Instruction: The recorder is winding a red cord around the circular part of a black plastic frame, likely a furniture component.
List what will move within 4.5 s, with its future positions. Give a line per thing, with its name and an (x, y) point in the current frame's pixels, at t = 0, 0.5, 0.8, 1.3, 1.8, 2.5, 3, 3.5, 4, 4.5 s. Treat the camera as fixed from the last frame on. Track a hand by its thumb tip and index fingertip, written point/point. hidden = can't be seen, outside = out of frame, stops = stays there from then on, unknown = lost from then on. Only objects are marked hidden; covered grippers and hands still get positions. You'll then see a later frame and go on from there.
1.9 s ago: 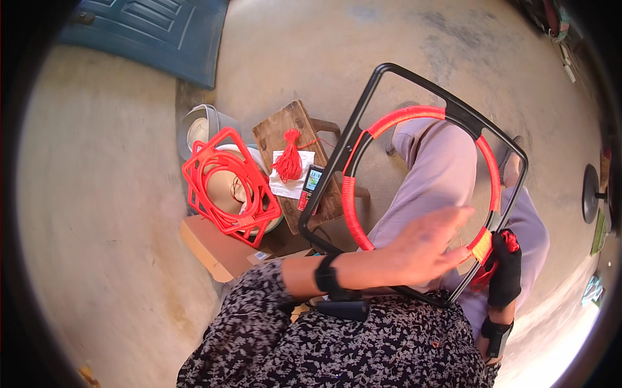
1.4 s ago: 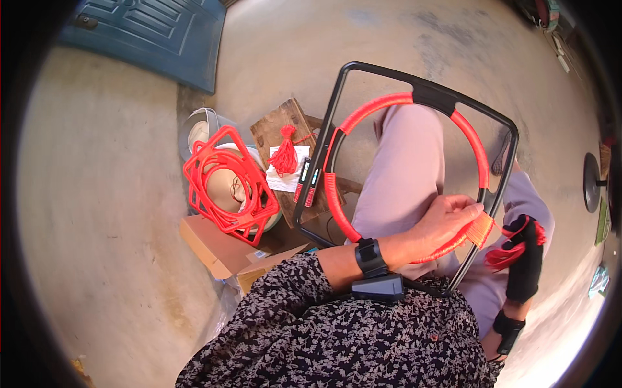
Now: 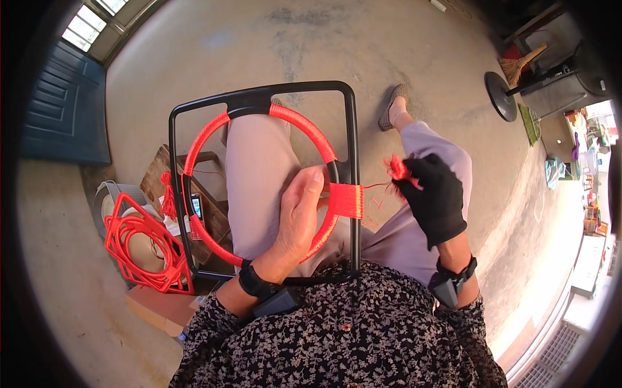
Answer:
bundle of red cord: (401, 173) (340, 156) (292, 159) (333, 158) (513, 197) (393, 190) (441, 191) (353, 203) (336, 182) (480, 171)
left hand: (318, 173)/(332, 170) (316, 179)/(325, 173) (326, 186)/(333, 175) (324, 175)/(334, 168) (322, 176)/(330, 180) (335, 181)/(335, 178) (329, 175)/(336, 182) (328, 184)/(333, 180) (335, 194)/(332, 178) (335, 182)/(339, 184)
right hand: (401, 183)/(402, 166) (387, 163)/(382, 163) (349, 194)/(338, 171) (374, 175)/(364, 162) (512, 164)/(508, 154) (371, 181)/(371, 185) (450, 173)/(435, 166) (342, 193)/(342, 166) (336, 186)/(338, 154) (484, 162)/(474, 155)

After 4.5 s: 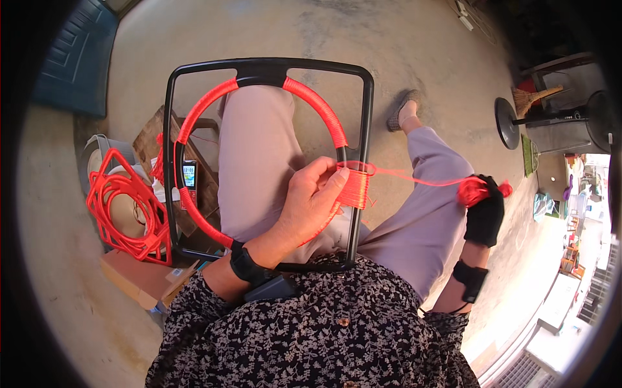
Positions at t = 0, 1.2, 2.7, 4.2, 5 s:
bundle of red cord: (481, 190) (414, 185) (427, 189) (380, 217) (384, 176)
left hand: (348, 173)/(350, 176) (340, 162)/(345, 173) (339, 166)/(344, 157) (338, 172)/(348, 170) (331, 164)/(328, 148)
right hand: (486, 183)/(478, 173) (409, 156)/(403, 164) (452, 162)/(433, 156) (383, 217)/(376, 191) (403, 179)/(409, 163)

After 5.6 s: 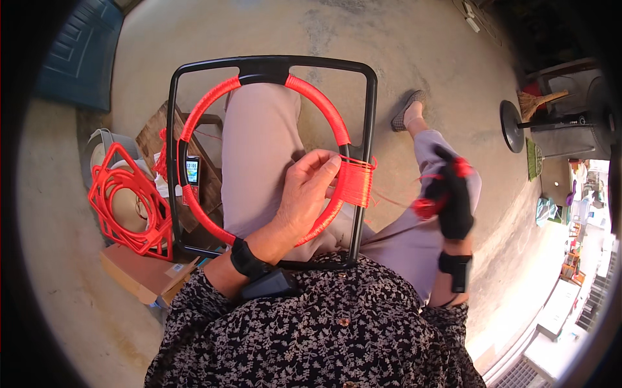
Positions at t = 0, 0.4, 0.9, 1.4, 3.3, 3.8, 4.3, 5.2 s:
bundle of red cord: (439, 192) (405, 187) (388, 189) (428, 182) (425, 207) (492, 194) (490, 192) (483, 186)
left hand: (337, 158)/(345, 161) (339, 158)/(346, 163) (345, 168)/(349, 173) (337, 158)/(348, 159) (355, 169)/(355, 171) (361, 165)/(364, 169) (347, 165)/(349, 155) (345, 161)/(352, 164)
right hand: (454, 173)/(440, 158) (423, 156)/(407, 161) (374, 170)/(373, 181) (418, 160)/(424, 156) (429, 190)/(417, 194) (503, 183)/(493, 173) (404, 170)/(407, 148) (496, 178)/(489, 166)

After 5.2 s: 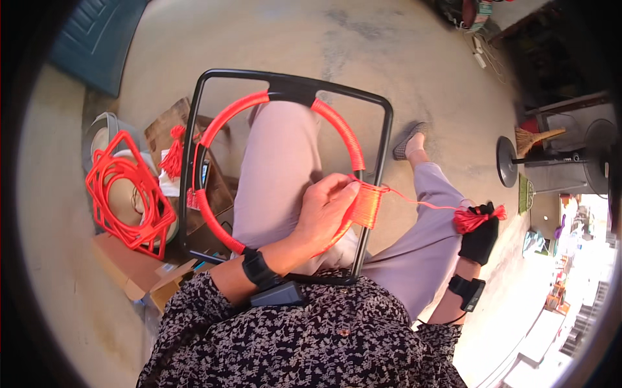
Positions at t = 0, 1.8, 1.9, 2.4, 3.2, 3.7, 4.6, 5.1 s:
black plastic frame with red-wrapped ring: (280, 177) (282, 176) (281, 176) (282, 176) (285, 178) (285, 179) (284, 175) (295, 174)
bundle of red cord: (477, 217) (358, 153) (344, 148) (475, 202) (409, 225) (394, 206) (482, 256) (365, 249)
left hand: (357, 184)/(362, 187) (347, 181)/(350, 173) (347, 184)/(352, 178) (356, 181)/(361, 185) (363, 190)/(362, 187) (360, 197)/(355, 187) (378, 207)/(382, 206) (363, 192)/(371, 192)
right hand: (490, 210)/(484, 199) (395, 181)/(389, 176) (381, 187)/(372, 182) (486, 206)/(476, 194) (400, 218)/(406, 229) (387, 187)/(380, 193) (508, 237)/(500, 224) (358, 230)/(358, 204)

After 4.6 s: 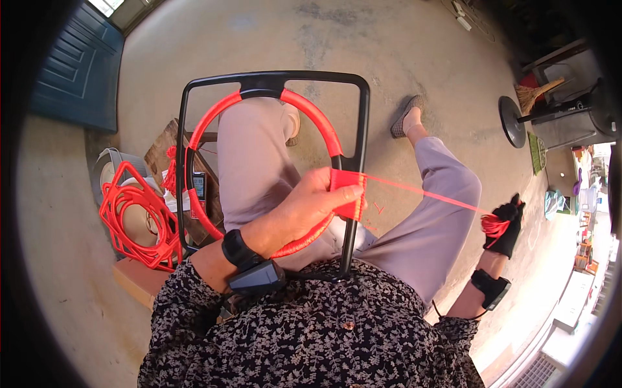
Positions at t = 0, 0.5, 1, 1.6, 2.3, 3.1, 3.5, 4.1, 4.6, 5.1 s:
black plastic frame with red-wrapped ring: (265, 175) (279, 172) (275, 168) (286, 168) (274, 171) (277, 171) (275, 172) stops
bundle of red cord: (496, 224) (367, 234) (340, 178) (423, 186) (403, 200) (491, 217) (411, 162) (323, 146) (354, 156) (358, 160)
left hand: (364, 190)/(369, 188) (349, 177)/(359, 175) (348, 190)/(349, 170) (358, 171)/(362, 173) (353, 170)/(358, 170) (368, 191)/(373, 187) (335, 157)/(347, 150) (338, 178)/(345, 166) (348, 171)/(356, 161) (351, 171)/(353, 156)
right hand: (520, 200)/(510, 188) (357, 216)/(354, 190) (360, 184)/(361, 155) (440, 186)/(438, 181) (412, 170)/(396, 171) (511, 192)/(504, 194) (421, 160)/(423, 142) (365, 182)/(354, 168) (389, 171)/(377, 174) (398, 161)/(392, 153)

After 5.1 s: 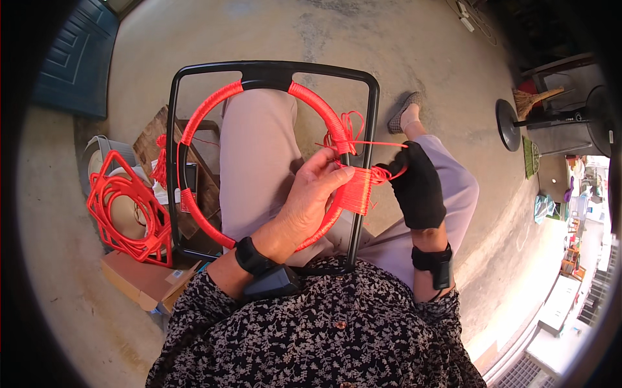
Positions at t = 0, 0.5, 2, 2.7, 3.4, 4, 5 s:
bundle of red cord: (356, 157) (360, 151) (394, 195) (469, 209) (358, 213) (368, 170) (396, 185)
left hand: (350, 168)/(352, 152) (347, 168)/(355, 153) (351, 169)/(351, 159) (346, 171)/(350, 177) (345, 180)/(350, 176) (336, 166)/(333, 150) (345, 163)/(355, 167)
right hand: (397, 161)/(391, 152) (380, 172)/(370, 154) (389, 182)/(384, 185) (500, 187)/(485, 178) (351, 197)/(353, 167) (389, 181)/(394, 162) (420, 156)/(404, 159)

